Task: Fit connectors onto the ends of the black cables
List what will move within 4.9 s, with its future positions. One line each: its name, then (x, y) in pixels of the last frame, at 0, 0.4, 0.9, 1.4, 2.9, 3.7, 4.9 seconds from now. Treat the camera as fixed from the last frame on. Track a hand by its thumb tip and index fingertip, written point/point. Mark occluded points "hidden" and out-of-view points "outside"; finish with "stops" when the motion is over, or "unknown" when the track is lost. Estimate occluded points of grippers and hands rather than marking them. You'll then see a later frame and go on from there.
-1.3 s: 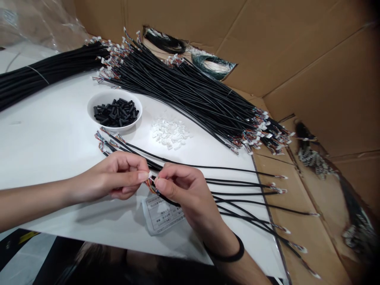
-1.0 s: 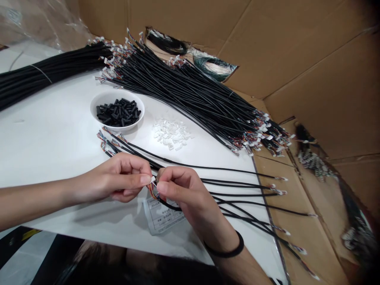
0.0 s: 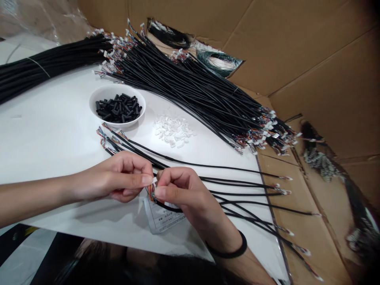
black cable with white connector: (163, 205) (163, 206) (162, 206) (163, 206) (160, 207) (160, 203) (155, 197)
left hand: (155, 178)/(140, 191) (156, 179)/(143, 191) (156, 178)/(143, 192) (155, 178)/(142, 191) (155, 182)/(141, 194) (154, 182)/(141, 193) (150, 172)/(142, 179)
right hand: (152, 192)/(161, 195) (153, 191)/(160, 195) (152, 192)/(161, 196) (152, 191)/(160, 195) (150, 190)/(158, 194) (148, 186)/(155, 192) (147, 175)/(153, 182)

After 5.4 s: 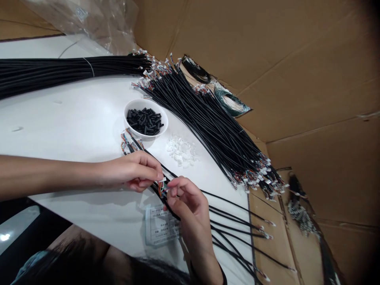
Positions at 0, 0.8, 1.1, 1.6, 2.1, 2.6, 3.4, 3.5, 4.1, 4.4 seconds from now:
black cable with white connector: (167, 206) (167, 207) (167, 207) (169, 209) (168, 211) (167, 212) (166, 213) (166, 214) (161, 217) (160, 218)
left hand: (165, 178)/(156, 184) (167, 182)/(162, 190) (167, 181)/(166, 191) (167, 180)/(167, 190) (167, 182)/(164, 193) (169, 184)/(164, 194) (168, 184)/(157, 190) (168, 185)/(155, 190) (165, 201)/(162, 198) (164, 204)/(163, 200)
right hand: (168, 194)/(168, 186) (165, 184)/(158, 200) (166, 188)/(160, 199) (171, 188)/(161, 191) (169, 188)/(166, 194) (164, 192)/(164, 205) (165, 195)/(163, 204) (164, 196)/(162, 207) (158, 200)/(159, 212) (156, 201)/(158, 213)

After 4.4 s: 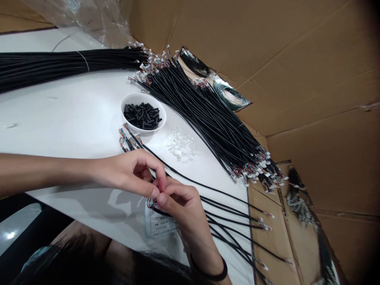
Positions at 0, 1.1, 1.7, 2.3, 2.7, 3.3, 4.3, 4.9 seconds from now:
black cable with white connector: (159, 211) (159, 211) (159, 211) (159, 212) (159, 212) (161, 211) (165, 205) (161, 199)
left hand: (162, 197)/(162, 194) (162, 197)/(159, 194) (162, 199)/(160, 195) (162, 197)/(160, 195) (162, 196)/(158, 194) (161, 197)/(146, 203) (164, 183)/(154, 194) (164, 182)/(157, 189)
right hand: (155, 195)/(157, 206) (153, 196)/(157, 206) (153, 196)/(156, 206) (154, 195)/(156, 207) (155, 194)/(155, 204) (156, 194)/(157, 203) (162, 191)/(162, 195) (158, 187)/(157, 194)

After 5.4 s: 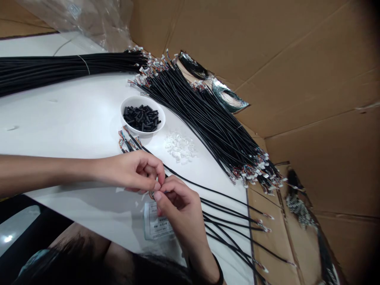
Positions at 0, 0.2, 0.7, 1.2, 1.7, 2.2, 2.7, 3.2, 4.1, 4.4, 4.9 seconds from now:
black cable with white connector: (156, 199) (155, 199) (156, 199) (157, 199) (159, 198) (164, 199) (163, 201) (160, 203) (160, 206) (157, 205) (154, 205)
left hand: (164, 188)/(160, 187) (163, 189)/(164, 188) (165, 189)/(160, 187) (163, 193)/(156, 191) (164, 192)/(157, 193) (167, 180)/(152, 190) (167, 175)/(147, 188) (168, 177)/(148, 189) (167, 181)/(147, 192) (166, 182)/(146, 195) (166, 184)/(145, 196)
right hand: (153, 191)/(156, 197) (154, 192)/(159, 198) (156, 192)/(159, 197) (156, 192)/(158, 198) (160, 187)/(161, 191) (163, 185)/(162, 191) (161, 188)/(161, 194) (158, 192)/(159, 196) (159, 193)/(160, 202) (158, 196)/(158, 205) (155, 197)/(155, 206)

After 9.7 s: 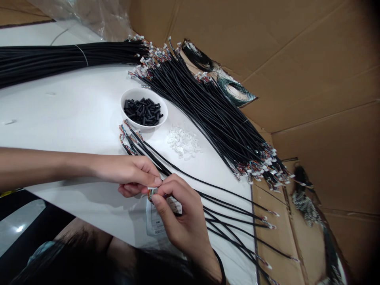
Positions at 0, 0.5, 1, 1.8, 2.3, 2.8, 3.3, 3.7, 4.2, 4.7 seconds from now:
right hand: (156, 194)/(156, 205) (156, 194)/(155, 204) (157, 195)/(157, 206) (155, 195)/(157, 207) (155, 191)/(155, 201) (157, 187)/(155, 196) (158, 186)/(157, 196) (158, 186)/(157, 197) (157, 190)/(157, 200) (157, 191)/(158, 200)

